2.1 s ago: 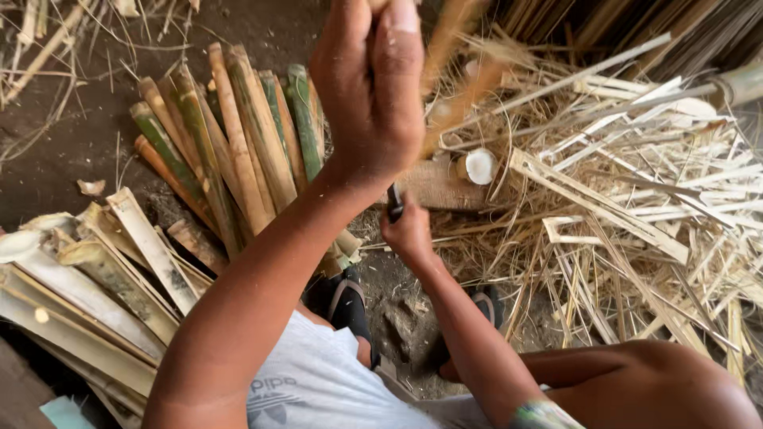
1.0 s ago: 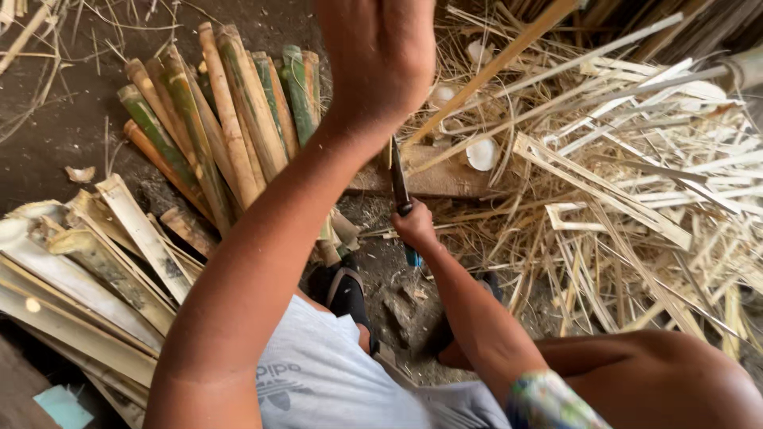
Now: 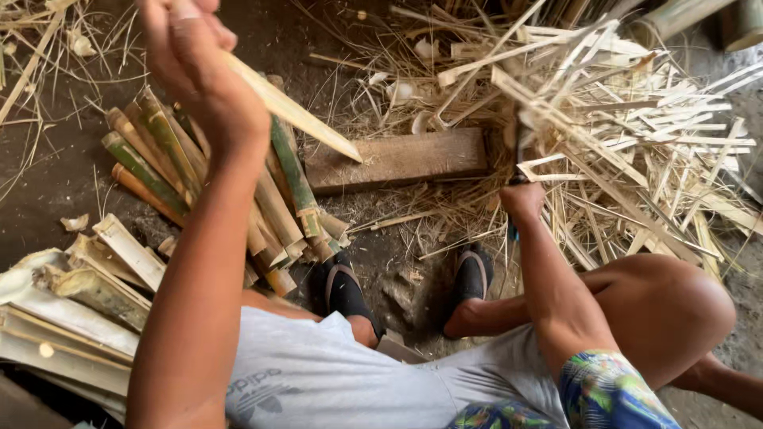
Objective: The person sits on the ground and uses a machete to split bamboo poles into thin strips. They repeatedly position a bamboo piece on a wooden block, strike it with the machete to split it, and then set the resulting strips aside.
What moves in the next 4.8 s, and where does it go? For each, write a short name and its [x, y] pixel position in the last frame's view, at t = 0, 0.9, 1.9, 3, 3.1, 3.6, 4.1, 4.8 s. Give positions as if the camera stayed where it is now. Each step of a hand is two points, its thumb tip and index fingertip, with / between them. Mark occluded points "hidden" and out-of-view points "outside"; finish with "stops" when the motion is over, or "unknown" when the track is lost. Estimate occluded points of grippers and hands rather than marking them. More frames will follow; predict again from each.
machete: [519, 155] [341, 124] [393, 170] [378, 191] [392, 175] [400, 167] [410, 181] [353, 134]
pale split bamboo strip: [280, 105] [327, 120] [266, 103] [305, 130] [281, 133] [264, 129] [283, 105] [325, 96]
left hand: [186, 16]/[217, 11] [248, 71]/[274, 113] [131, 51]/[172, 99] [196, 110]/[215, 115] [165, 96]/[188, 108] [102, 85]/[153, 98] [157, 46]/[208, 26] [266, 48]/[255, 47]
right hand: [505, 193]/[512, 198] [385, 223]/[393, 213] [396, 210]/[400, 201] [401, 228]/[404, 218] [411, 215]/[413, 208] [421, 210]/[424, 200] [425, 229]/[432, 219] [397, 219]/[403, 232]

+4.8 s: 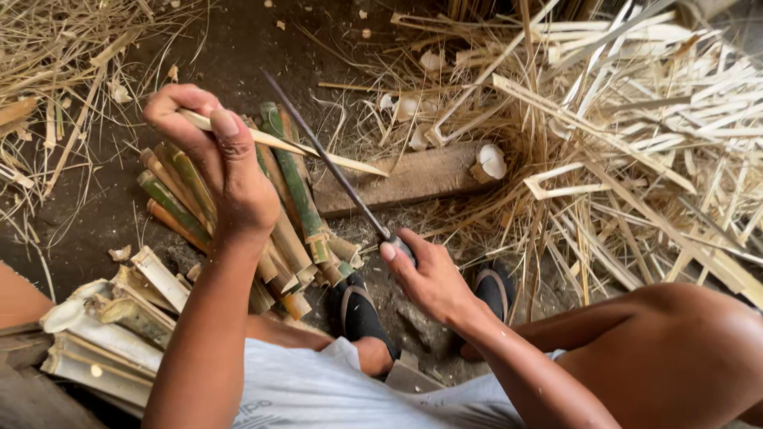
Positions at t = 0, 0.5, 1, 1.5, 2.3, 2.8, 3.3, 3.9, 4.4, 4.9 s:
machete: [334, 167] [377, 198] [402, 202] [317, 137] [387, 193] [401, 173] [408, 180] [372, 198] [368, 184] [340, 223]
pale split bamboo strip: [286, 145] [254, 134] [263, 137] [296, 141] [236, 131] [276, 120] [338, 149] [260, 142] [234, 140] [224, 168]
left hand: [215, 111]/[209, 107] [157, 88]/[144, 91] [140, 73]/[143, 89] [236, 99]/[216, 112] [114, 72]/[125, 99] [113, 91]/[191, 72] [340, 124]/[336, 109] [136, 100]/[179, 88] [68, 105]/[140, 117] [43, 137]/[102, 139]
right hand: [382, 251]/[394, 260] [395, 220]/[405, 222] [413, 214]/[423, 221] [372, 230]/[385, 243] [395, 203]/[410, 202] [419, 204]/[427, 223] [424, 216]/[437, 221] [382, 220]/[390, 236] [375, 209]/[385, 225] [351, 241]/[364, 244]

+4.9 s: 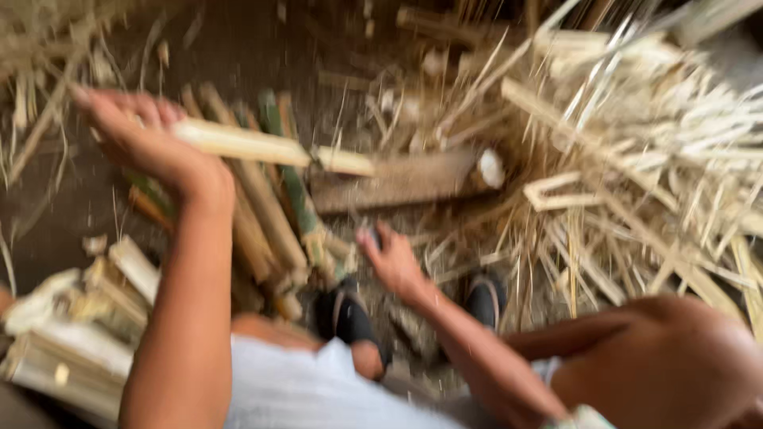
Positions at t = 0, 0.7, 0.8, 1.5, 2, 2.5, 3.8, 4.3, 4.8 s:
machete: [352, 214] [402, 190] [399, 195] [343, 148] [385, 168] [399, 170] [352, 179] [249, 228] [235, 297]
pale split bamboo strip: [250, 145] [258, 122] [261, 123] [274, 106] [278, 102] [268, 93] [214, 173] [107, 241] [169, 181]
brown-backed split bamboo piece: [196, 268] [196, 268] [196, 268] [196, 268] [196, 268] [196, 268] [196, 268] [196, 268] [264, 327]
left hand: [73, 91]/[131, 102] [115, 63]/[179, 56] [127, 60]/[195, 68] [149, 41]/[221, 77] [233, 44]/[232, 48] [231, 47]/[154, 7] [217, 78]/[220, 92] [243, 235]/[239, 233] [286, 344]/[294, 330]
right hand: [362, 234]/[372, 238] [409, 219]/[420, 227] [404, 217]/[410, 230] [395, 216]/[404, 228] [409, 209]/[411, 231] [412, 206]/[413, 230] [380, 218]/[384, 241] [302, 260]/[321, 274] [283, 299]/[305, 306]

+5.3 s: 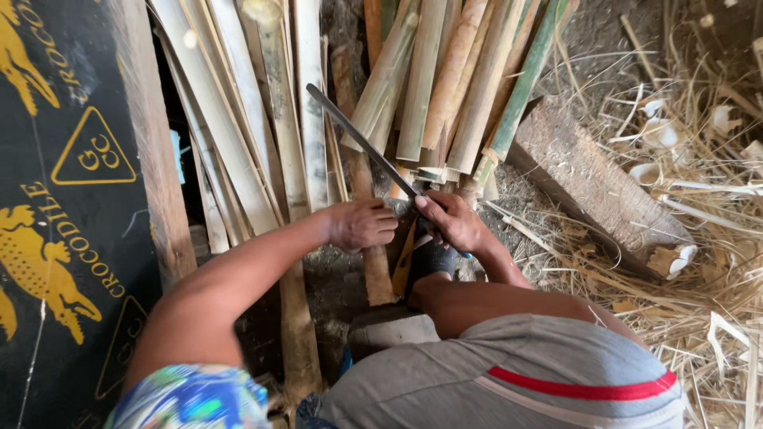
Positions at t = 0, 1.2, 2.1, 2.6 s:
machete: [370, 149] [638, 198] [605, 215] [619, 237]
brown-backed split bamboo piece: [362, 185] outside outside [695, 61]
left hand: [372, 238]/[378, 235] outside outside outside
right hand: [420, 200]/[425, 220] [615, 263]/[575, 269] [587, 262]/[554, 267] [564, 274]/[595, 260]

